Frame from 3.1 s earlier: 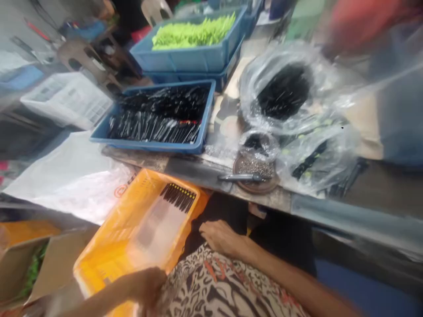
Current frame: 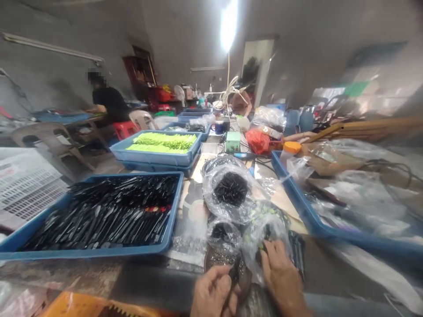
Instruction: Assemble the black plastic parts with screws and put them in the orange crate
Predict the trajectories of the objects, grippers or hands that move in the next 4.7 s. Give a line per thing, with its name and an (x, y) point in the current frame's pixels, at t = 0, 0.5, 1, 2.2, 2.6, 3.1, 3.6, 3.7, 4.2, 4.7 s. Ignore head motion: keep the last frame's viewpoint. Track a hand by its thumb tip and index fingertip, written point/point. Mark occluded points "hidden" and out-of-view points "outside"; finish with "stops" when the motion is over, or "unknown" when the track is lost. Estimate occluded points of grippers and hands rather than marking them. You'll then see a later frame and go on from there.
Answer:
black plastic two-leg body: (232, 278) (232, 279) (231, 279) (232, 280) (231, 278) (232, 279) (231, 274) (231, 274) (231, 269) (231, 274)
black cap with green dot: hidden hidden (266, 254) (226, 260) (223, 258) (222, 258) (224, 255) (225, 255) (227, 252) (229, 256)

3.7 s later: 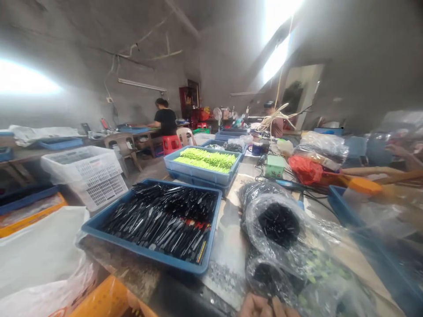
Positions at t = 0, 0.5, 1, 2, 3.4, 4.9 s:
black cap with green dot: (278, 307) (282, 305) (285, 312) (280, 311) (267, 305) (263, 298)

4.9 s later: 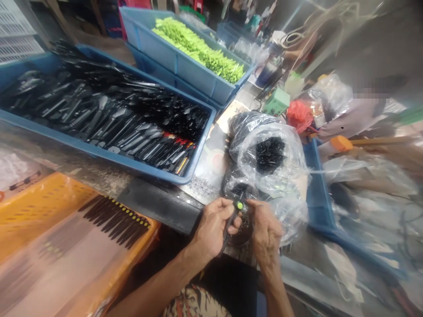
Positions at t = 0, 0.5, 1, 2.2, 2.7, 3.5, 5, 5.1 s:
black plastic two-leg body: (229, 227) (237, 228) (253, 232) (260, 233) (248, 236) (248, 238) (187, 263) (176, 265)
black cap with green dot: (239, 206) (245, 211) (261, 219) (263, 219) (251, 205) (248, 211) (180, 233) (167, 236)
left hand: (239, 207)/(233, 207) (240, 210)/(240, 212) (251, 229)/(266, 221) (260, 228)/(267, 221) (259, 219)/(252, 208) (246, 228)/(246, 228) (189, 246)/(185, 237) (176, 246)/(173, 239)
right hand: (261, 211)/(246, 209) (245, 215)/(247, 208) (264, 223)/(261, 234) (271, 221)/(264, 220) (259, 236)/(250, 243) (255, 243)/(253, 253) (187, 272)/(191, 270) (172, 275)/(182, 274)

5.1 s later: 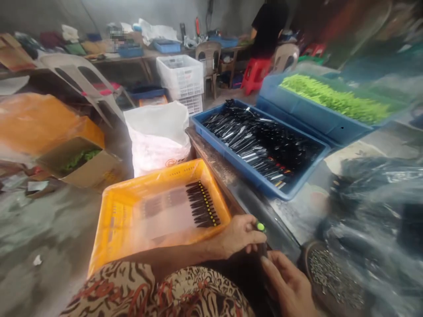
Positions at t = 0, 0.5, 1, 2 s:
black plastic two-leg body: (263, 254) (187, 212) (190, 220) (192, 236)
black cap with green dot: (260, 227) (187, 199) (192, 219) hidden
left hand: (269, 239)/(263, 234) (192, 202)/(191, 203) (194, 219)/(193, 218) (193, 237)/(192, 234)
right hand: (261, 258)/(263, 269) (212, 222)/(212, 227) (206, 229)/(204, 230) (186, 257)/(180, 248)

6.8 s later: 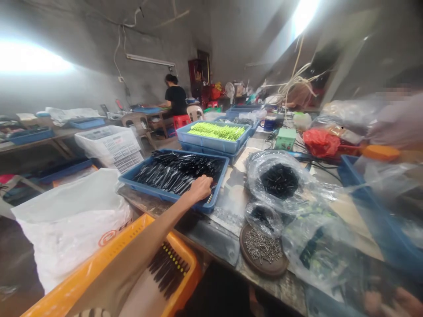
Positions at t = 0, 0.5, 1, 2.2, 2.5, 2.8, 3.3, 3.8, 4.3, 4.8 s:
black plastic leg: hidden hidden (207, 180) (267, 272) (268, 287) (272, 299) (265, 312) outside (249, 312) (247, 309)
black plastic leg: hidden hidden (267, 278) (282, 311) outside outside outside outside (252, 315) (249, 312)
left hand: (207, 186)/(212, 185) (207, 190)/(210, 186) (204, 171)/(204, 165) (248, 296)/(263, 296) outside outside (278, 298)/(279, 286) (274, 299)/(277, 314) (262, 293)/(261, 312) (258, 284)/(259, 305)

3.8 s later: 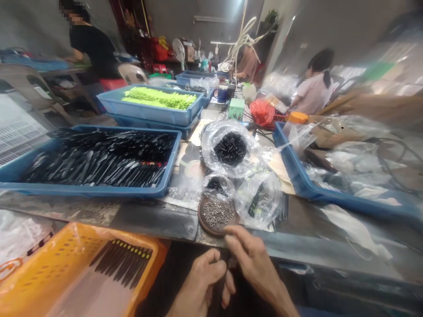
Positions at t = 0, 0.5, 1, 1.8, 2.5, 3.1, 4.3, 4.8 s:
black plastic leg: (217, 286) (207, 281) (204, 281) (212, 266) (213, 274) (215, 279) (215, 273) (217, 287)
black plastic leg: (220, 288) (210, 283) (207, 283) (215, 268) (216, 277) (218, 282) (217, 276) (219, 290)
small black plastic connector: hidden hidden hidden (224, 251) (224, 252) (225, 258) (223, 261) (228, 261)
left hand: (228, 259)/(230, 270) (217, 260)/(217, 275) (213, 254)/(216, 271) (219, 247)/(222, 253) (220, 253)/(223, 262) (222, 262)/(226, 270) (223, 267)/(228, 269) (230, 262)/(230, 273)
right hand: (229, 233)/(221, 229) (226, 193)/(220, 194) (226, 183)/(221, 187) (228, 250)/(224, 245) (230, 247)/(225, 247) (230, 253)/(228, 254) (229, 258)/(226, 263) (229, 257)/(229, 261)

